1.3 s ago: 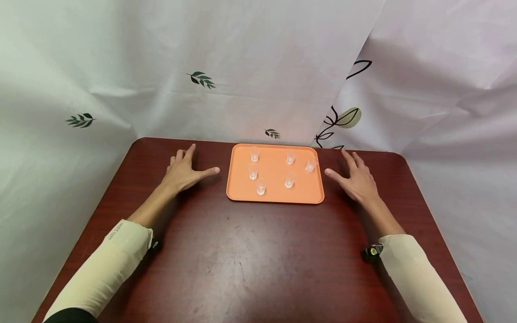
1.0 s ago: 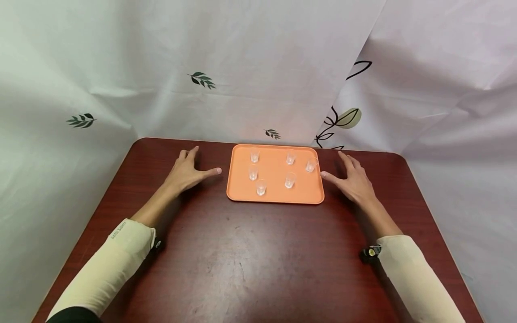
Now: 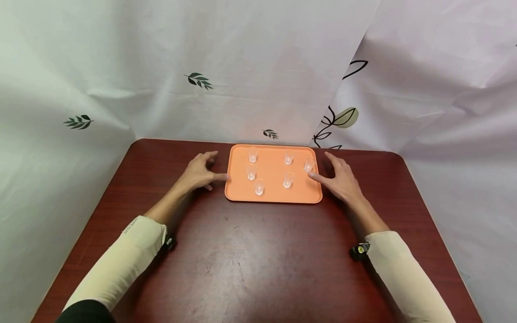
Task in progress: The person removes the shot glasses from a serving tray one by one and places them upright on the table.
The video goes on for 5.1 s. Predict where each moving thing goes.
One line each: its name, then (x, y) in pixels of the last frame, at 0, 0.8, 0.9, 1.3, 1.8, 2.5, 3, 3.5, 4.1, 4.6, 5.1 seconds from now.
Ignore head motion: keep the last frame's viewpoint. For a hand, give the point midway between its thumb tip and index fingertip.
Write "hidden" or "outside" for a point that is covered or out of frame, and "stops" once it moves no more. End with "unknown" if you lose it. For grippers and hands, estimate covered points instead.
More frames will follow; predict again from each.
clear shot glass: (309, 166) (309, 166) (309, 166) (310, 165) (310, 165) (313, 165) (322, 158) (328, 156) stops
left hand: (218, 164) (227, 169) (227, 169) stops
right hand: (317, 162) (307, 162) (306, 163) (306, 163) (306, 162) (309, 160) (318, 153) (325, 150) (326, 148) (328, 146) (331, 152)

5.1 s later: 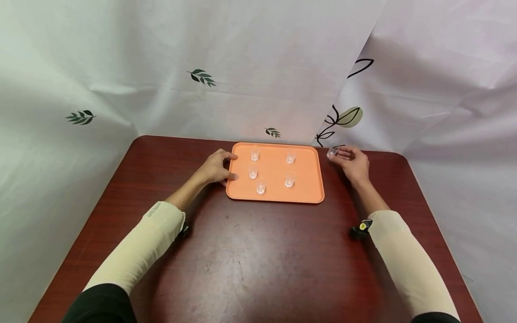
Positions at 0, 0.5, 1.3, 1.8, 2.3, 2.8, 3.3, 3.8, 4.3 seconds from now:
clear shot glass: (290, 181) (290, 181) (290, 181) (290, 181) (290, 181) (290, 180) (291, 180) (296, 180) (309, 179)
right hand: (334, 151) (335, 157) (327, 166) (316, 169) (302, 175) (289, 180) (288, 180) (293, 178) (308, 176)

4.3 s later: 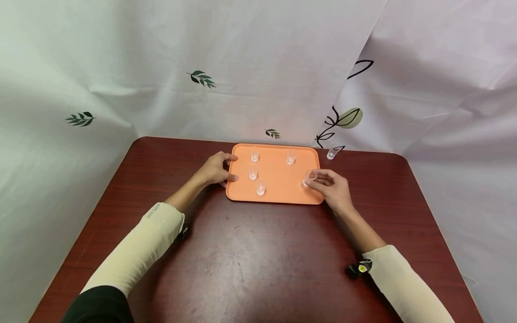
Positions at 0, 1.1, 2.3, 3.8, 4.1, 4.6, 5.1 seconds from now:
clear shot glass: (309, 180) (339, 168) (348, 159) (350, 155) stops
right hand: (307, 177) (340, 165) (347, 155) (354, 159) (353, 161) (339, 160) (320, 161)

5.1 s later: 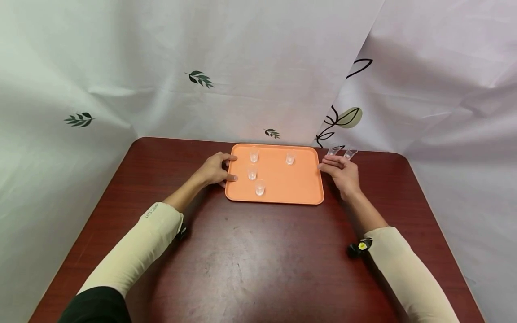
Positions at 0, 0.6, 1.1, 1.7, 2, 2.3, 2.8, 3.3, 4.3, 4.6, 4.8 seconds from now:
clear shot glass: (290, 158) (290, 158) (290, 158) (292, 158) (291, 159) (291, 160) (296, 164) (307, 167) (330, 169) (341, 169) (347, 168)
right hand: (320, 161) (304, 159) (294, 157) (288, 155) (287, 156) (288, 157) (294, 160) (305, 164) (330, 165) (341, 165) (347, 164)

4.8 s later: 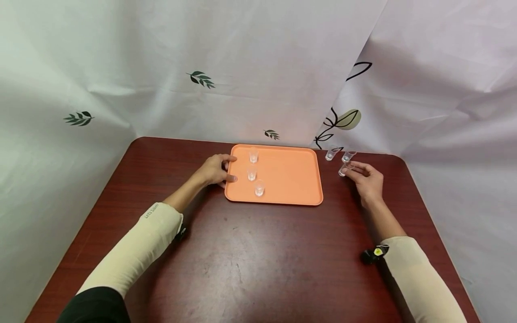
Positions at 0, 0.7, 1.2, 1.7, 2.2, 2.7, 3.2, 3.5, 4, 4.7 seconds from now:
clear shot glass: (346, 170) (357, 163) (361, 159) stops
right hand: (346, 165) (357, 160) (362, 157) (364, 157) (367, 161) (365, 167) (349, 170) (339, 170) (319, 171) (295, 178)

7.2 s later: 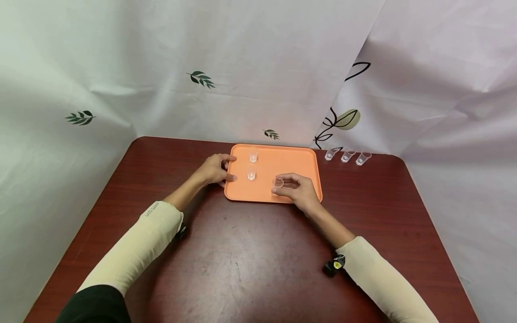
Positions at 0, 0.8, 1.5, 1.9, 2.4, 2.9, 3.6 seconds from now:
clear shot glass: (277, 187) (310, 179) (335, 176) (348, 174) (360, 171) (366, 170) (367, 169)
right hand: (271, 184) (307, 175) (332, 171) (345, 170) (359, 167) (366, 165) (371, 176)

